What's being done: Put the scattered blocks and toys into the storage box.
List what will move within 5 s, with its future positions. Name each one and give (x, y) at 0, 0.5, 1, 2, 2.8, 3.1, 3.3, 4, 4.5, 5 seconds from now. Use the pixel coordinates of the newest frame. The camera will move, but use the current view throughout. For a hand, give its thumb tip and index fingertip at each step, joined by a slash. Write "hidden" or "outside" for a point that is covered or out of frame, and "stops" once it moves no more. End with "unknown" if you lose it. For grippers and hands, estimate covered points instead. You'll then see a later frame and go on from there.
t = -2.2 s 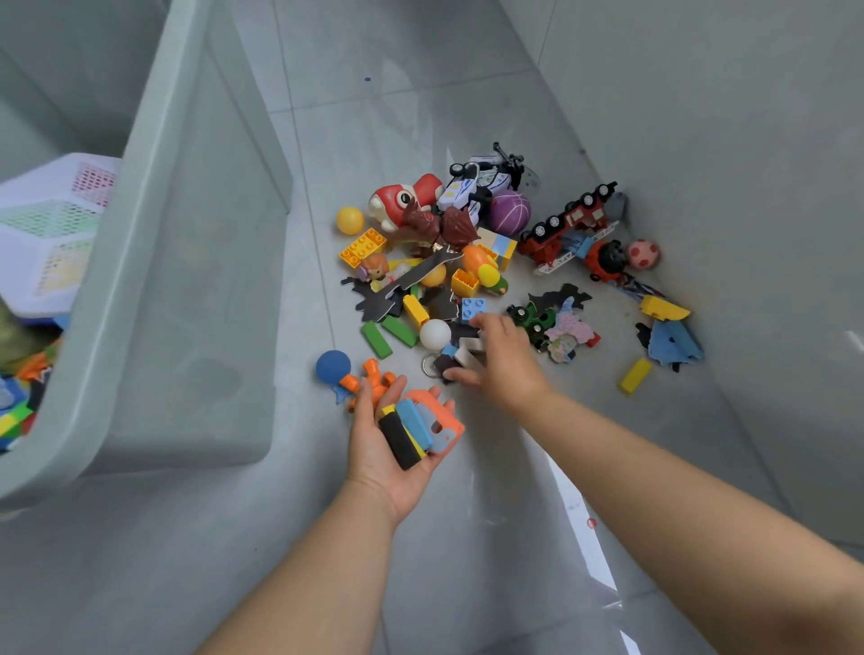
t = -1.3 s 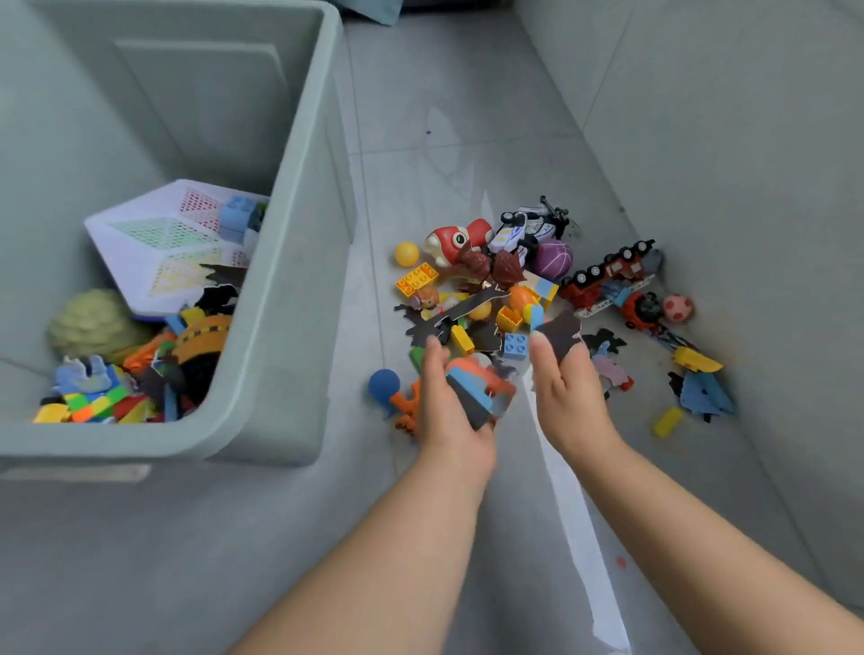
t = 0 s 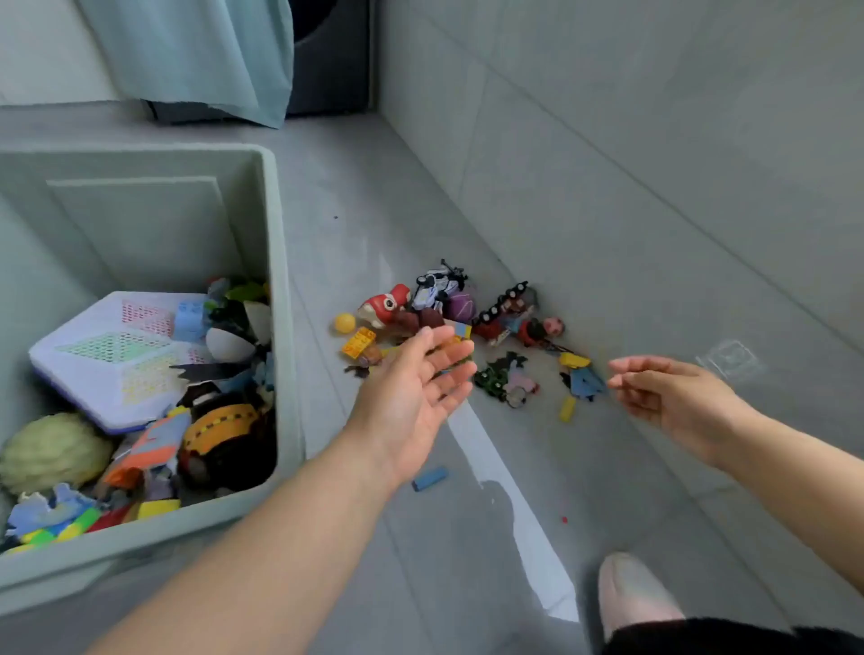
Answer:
blue rectangular block: (429, 478) (429, 478) (429, 478) (429, 478) (429, 478) (429, 478) (431, 477) (437, 473) (418, 462) (408, 460)
yellow rectangular block: (567, 408) (566, 409) (493, 436) (484, 438) (480, 423) (465, 428) (451, 436) hidden hidden hidden
pink pig cutout: (521, 380) (521, 380) (522, 377) (492, 421) (490, 422) (490, 422) (477, 429) (417, 420) (431, 425) (430, 438)
pastel cartoon cutout: (516, 397) (516, 397) (516, 397) (525, 406) (497, 434) (484, 440) (469, 446) (414, 440) (428, 445) (422, 450)
red rectangular block: (535, 388) (535, 388) (535, 388) (535, 388) (535, 388) (535, 388) (462, 413) (393, 444) (403, 444) (401, 441)
left hand: (430, 332)/(458, 331) (489, 407)/(512, 410) (477, 407)/(500, 402) (465, 402)/(482, 400) (465, 404)/(483, 398) (456, 410)/(472, 404) (436, 413)/(457, 413) (393, 414)/(394, 400) (413, 416)/(410, 407) (367, 424)/(401, 415)
right hand: (620, 382)/(609, 371) (561, 420)/(559, 396) (515, 385)/(530, 361) (512, 410)/(517, 395) (484, 451)/(477, 416) (504, 394)/(502, 387) (478, 414)/(481, 406) (443, 471)/(432, 458) (440, 397)/(442, 383) (426, 423)/(435, 373)

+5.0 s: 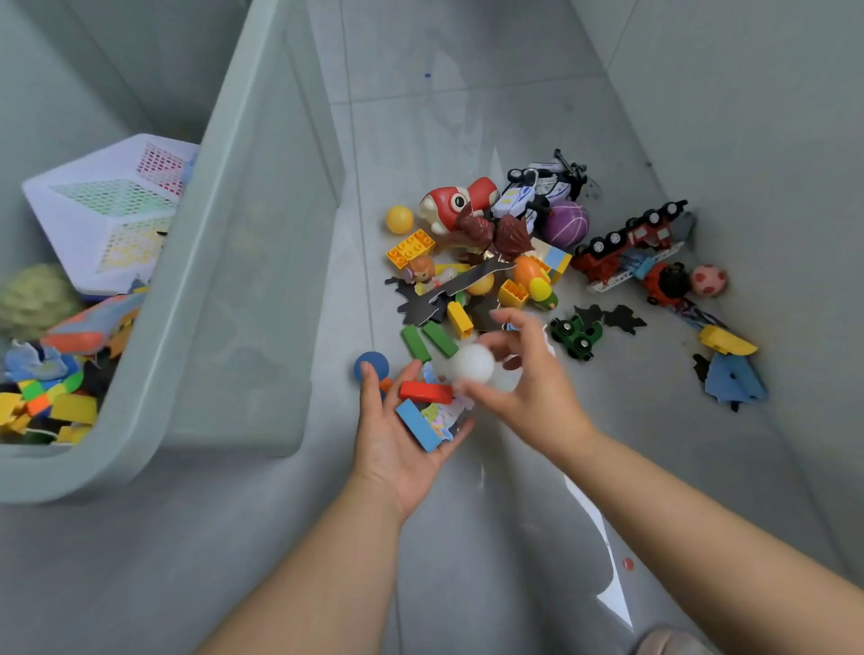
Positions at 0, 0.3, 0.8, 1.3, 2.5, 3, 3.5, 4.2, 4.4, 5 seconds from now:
blue rectangular block: (417, 424) (419, 417) (399, 430) hidden (87, 421) stops
pink pig cutout: (456, 402) (465, 381) (435, 380) hidden hidden hidden hidden hidden hidden hidden
red rectangular block: (425, 392) (426, 376) (397, 378) (311, 246) hidden hidden hidden hidden hidden hidden
white ball: (473, 363) (445, 402) (409, 402) (410, 270) hidden hidden hidden hidden hidden hidden
green rectangular block: (440, 338) (440, 338) (464, 332) (413, 214) outside hidden hidden hidden hidden hidden
narrow yellow brick: (459, 317) (459, 317) (480, 319) (444, 192) outside hidden hidden hidden hidden hidden
orange and yellow toy with brick: (531, 278) (531, 278) (531, 278) (531, 278) (531, 278) (531, 278) (520, 326) (512, 350) (525, 363) (619, 283)
beige, blue and yellow brick stack: (549, 255) (549, 255) (549, 255) (549, 255) (549, 255) (549, 255) (549, 255) (591, 271) (577, 337) (619, 327)
left hand: (372, 362)/(428, 359) (399, 360)/(433, 348) (379, 363)/(403, 350) (345, 163)/(380, 186) (122, 83)/(2, 43) (483, 324)/(475, 308) (509, 283)/(527, 294) (513, 319)/(508, 324) (531, 316)/(565, 322) (622, 267)/(639, 301)
right hand: (453, 383)/(486, 314) (464, 335)/(473, 306) (469, 348)/(473, 338) (432, 257)/(421, 163) (424, 116)/(382, 118) (516, 310)/(544, 255) (515, 357)/(518, 296) (583, 293)/(596, 273) (582, 350)/(584, 337) (584, 342)/(588, 302)

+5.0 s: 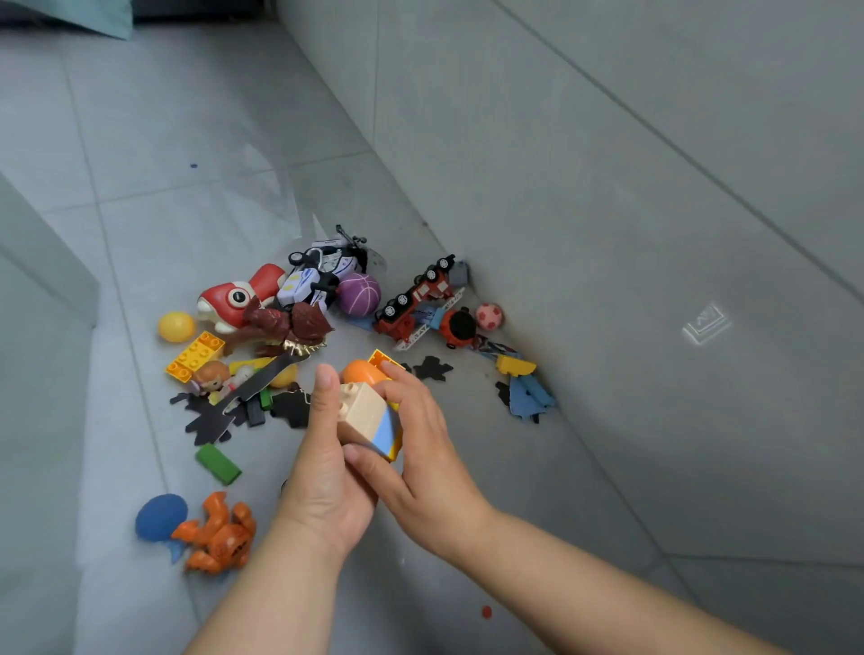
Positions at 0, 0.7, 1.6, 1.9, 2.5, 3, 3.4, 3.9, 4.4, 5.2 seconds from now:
orange and yellow toy with brick: (366, 373) (261, 295) outside outside stops
beige, blue and yellow brick stack: (369, 420) (195, 375) outside outside stops
curved yellow brick: (516, 365) (516, 365) (516, 365) (516, 365) (514, 364) (433, 452) (422, 463) (401, 498) (395, 513) hidden
blue flat cutout: (527, 397) (527, 397) (527, 397) (527, 397) (527, 397) (527, 397) (482, 436) (486, 432) (412, 486) (389, 497)
blue rectangular block: (539, 392) (539, 392) (539, 392) (539, 392) (539, 392) (539, 392) (463, 427) (417, 447) stops
long black flat cutout: (504, 392) (504, 392) (504, 392) (504, 392) (504, 392) (504, 392) (504, 392) (504, 392) (468, 444) (375, 534)
left hand: (331, 378)/(399, 377) (127, 271)/(166, 258) unknown
right hand: (347, 441)/(361, 386) (201, 443)/(255, 253) outside outside (518, 386)/(524, 349) (476, 422)/(474, 398) (473, 449)/(471, 407) (465, 451)/(490, 394) (472, 445)/(482, 407) (421, 453)/(424, 437)

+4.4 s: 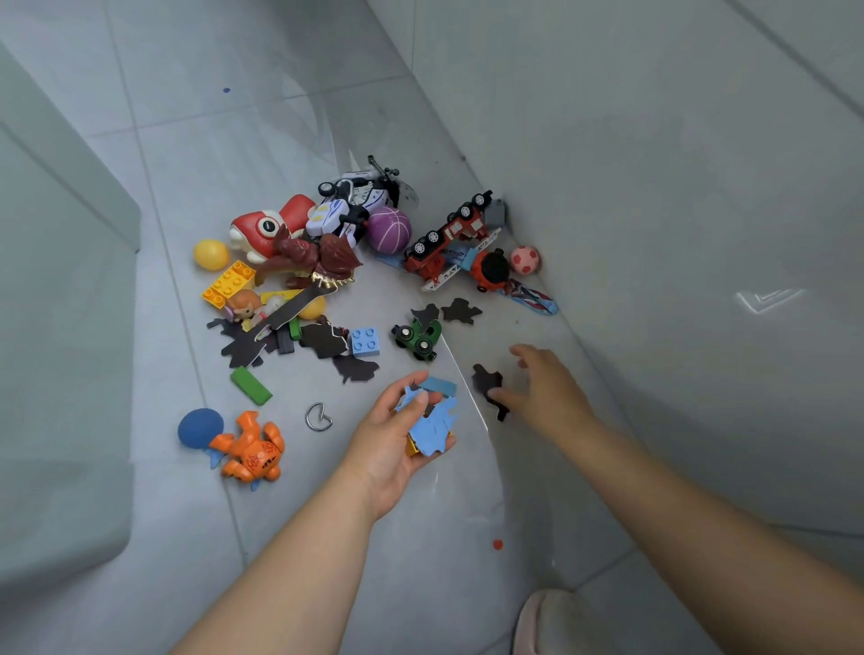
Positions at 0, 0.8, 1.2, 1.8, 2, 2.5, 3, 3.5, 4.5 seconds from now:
blue flat cutout: (429, 421) (407, 430) (396, 421) (395, 404) (395, 397) (395, 380) (298, 245) hidden hidden
blue rectangular block: (437, 386) (433, 386) (349, 424) (353, 427) (359, 442) hidden hidden hidden hidden
long black flat cutout: (490, 389) (391, 463) (383, 459) (382, 453) (380, 452) (372, 449) (323, 382) hidden hidden
green toy car: (417, 336) (417, 336) (417, 336) (388, 401) (378, 420) (355, 399) (272, 321) outside hidden
left hand: (430, 394)/(435, 375) (398, 400)/(394, 385) (379, 401)/(381, 385) (325, 373)/(378, 365) (363, 379)/(384, 365) (382, 378)/(367, 343) (290, 281)/(285, 223) unknown
right hand: (494, 389)/(508, 353) (442, 393)/(446, 378) (422, 358)/(436, 314) (385, 423)/(378, 351) (369, 447)/(364, 352) (451, 331)/(454, 294) (286, 328)/(287, 263) unknown

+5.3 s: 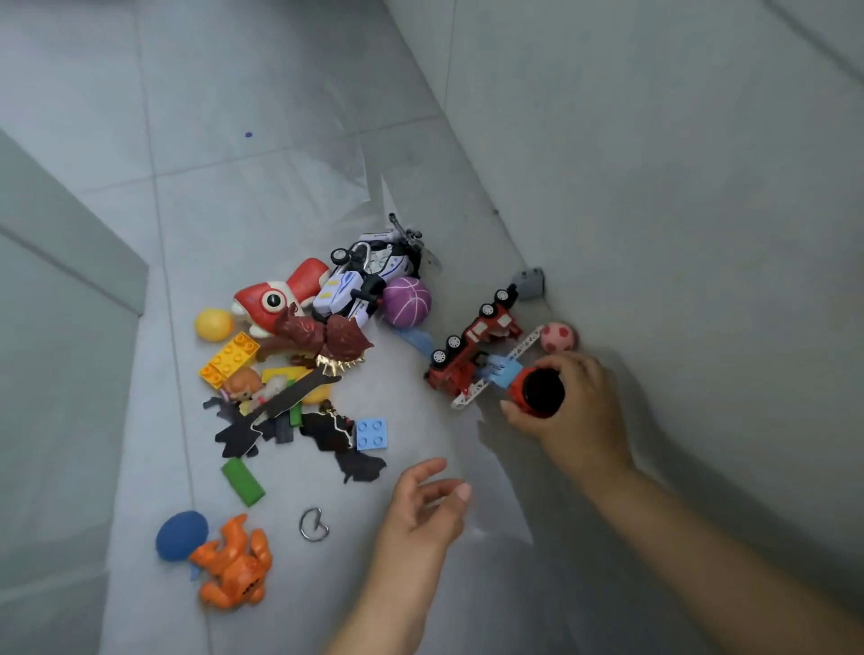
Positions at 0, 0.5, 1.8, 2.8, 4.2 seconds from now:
red and black toy with blue strap: (539, 390) (429, 583) outside outside outside
red toy fire truck: (475, 347) (475, 347) outside outside outside
pink spotted ball: (558, 338) (558, 338) (558, 338) hidden (411, 481)
left hand: (466, 484)/(454, 458) (418, 507)/(423, 467) unknown
right hand: (503, 405)/(536, 366) (401, 647)/(418, 533) unknown

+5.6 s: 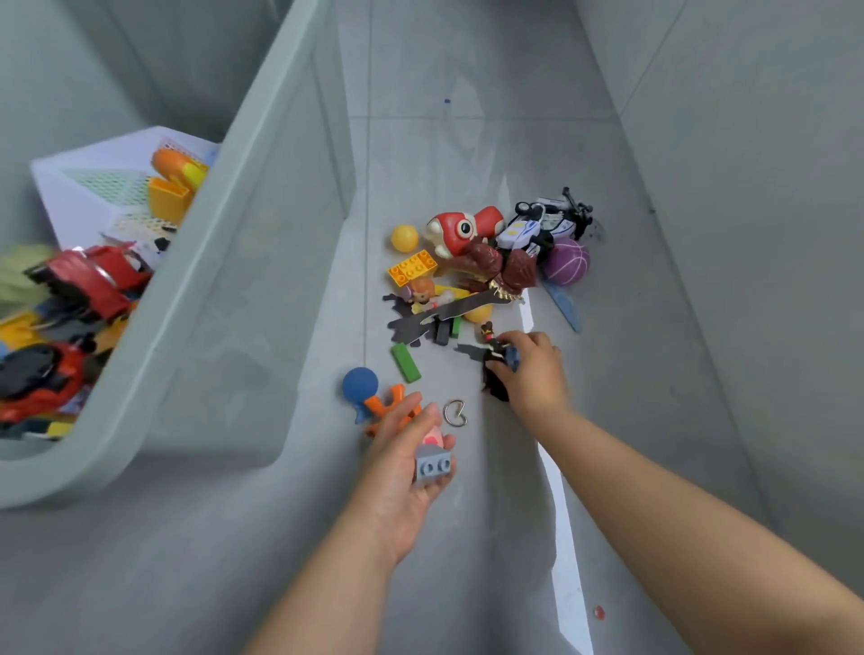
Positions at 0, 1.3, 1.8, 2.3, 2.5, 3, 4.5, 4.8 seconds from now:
pink spotted ball: (432, 439) hidden (8, 347) stops
gray brick: (432, 465) hidden (53, 399) stops
light blue square brick: (509, 355) hidden (65, 328) stops
dark rounded flat cutout: (494, 388) hidden hidden (492, 383) (424, 403) (392, 414) (351, 439) (332, 443)
metal ring clip: (455, 413) (455, 413) (455, 413) (455, 413) (463, 409) (483, 397) (373, 458) (351, 464)
orange tiger figure: (389, 406) (389, 406) (389, 406) (406, 414) (409, 411) (417, 400) (409, 425) (403, 401)
left hand: (437, 401)/(431, 390) outside (486, 362)/(471, 320) (417, 411)/(401, 388) (395, 379)/(428, 377) (368, 377)/(415, 380) (321, 419)/(366, 403) (293, 422)/(342, 410)
right hand: (491, 357)/(497, 336) (21, 222)/outside (528, 362)/(515, 340) (488, 388)/(491, 371) (429, 390)/(436, 375) (467, 404)/(469, 395) (406, 461)/(394, 395) (389, 434)/(387, 379)

